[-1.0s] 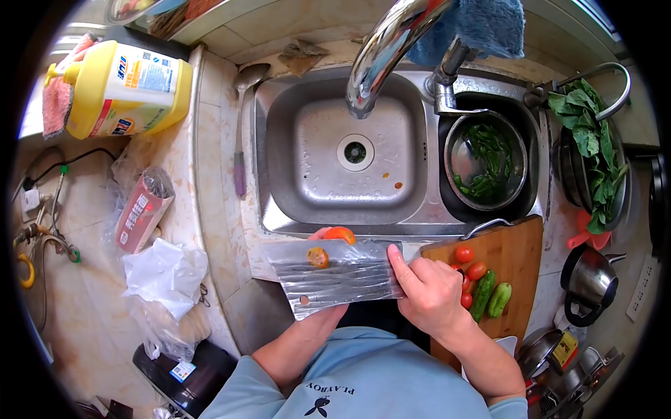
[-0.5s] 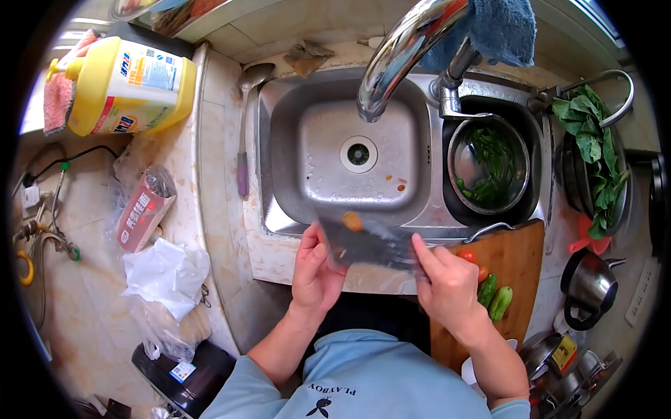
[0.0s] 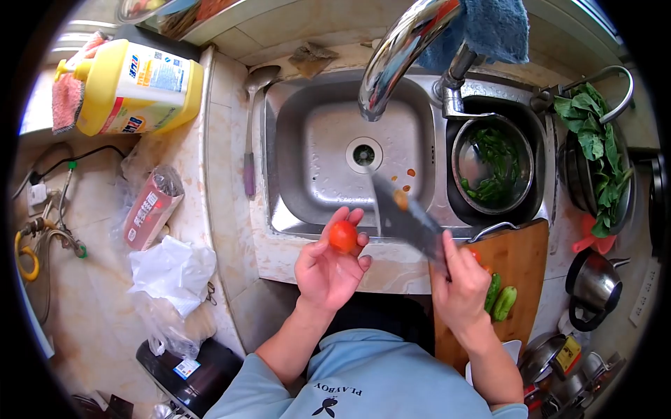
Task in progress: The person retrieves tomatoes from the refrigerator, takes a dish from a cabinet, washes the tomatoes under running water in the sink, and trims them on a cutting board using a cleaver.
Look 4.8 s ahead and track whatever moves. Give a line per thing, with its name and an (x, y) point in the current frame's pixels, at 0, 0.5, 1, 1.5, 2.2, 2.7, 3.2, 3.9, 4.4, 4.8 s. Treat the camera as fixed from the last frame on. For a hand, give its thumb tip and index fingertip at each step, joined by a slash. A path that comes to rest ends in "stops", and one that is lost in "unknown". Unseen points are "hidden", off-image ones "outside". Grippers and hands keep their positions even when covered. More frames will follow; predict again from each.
steel cleaver: (407, 218) (422, 230) (467, 257) (497, 328) (459, 348) (450, 347) (450, 346) (452, 339) (450, 339) (460, 342)
small red tomato: (343, 236) (392, 236) (374, 218) (438, 322) (455, 325) (455, 323) (458, 322) (459, 324) (456, 322) (458, 316)
left hand: (320, 241)/(340, 210) (395, 242)/(401, 216) (376, 225)/(378, 204) (436, 328)/(441, 312) (449, 330)/(458, 322) (444, 328)/(452, 324) (445, 325)/(453, 322) (450, 330)/(458, 327) (446, 328)/(453, 322) (449, 318)/(458, 312)
right hand: (438, 264)/(448, 233) (447, 265)/(448, 236) (481, 307)/(489, 289) (481, 366)/(483, 357) (456, 376)/(460, 369) (451, 378)/(460, 367) (448, 379)/(460, 367) (450, 372)/(460, 361) (451, 367)/(458, 360) (457, 370)/(460, 364)

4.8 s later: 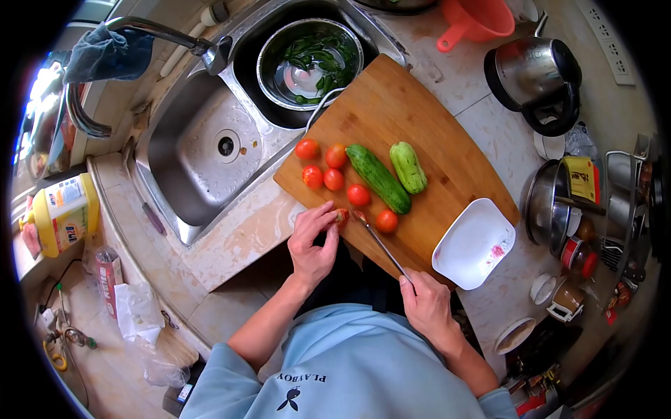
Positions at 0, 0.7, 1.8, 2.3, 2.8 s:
steel cleaver: (382, 245) (357, 242) (410, 271) (493, 272) (501, 285)
small red tomato: (341, 217) (335, 216) (343, 218) (457, 264) (498, 247)
left hand: (333, 224)/(333, 212) (333, 220)/(324, 212) (351, 222)/(338, 203) (453, 264)/(467, 250) (491, 255)/(498, 243)
right hand: (405, 281)/(406, 272) (388, 282)/(390, 268) (428, 302)/(429, 290) (484, 313)/(476, 321) (495, 322)/(487, 328)

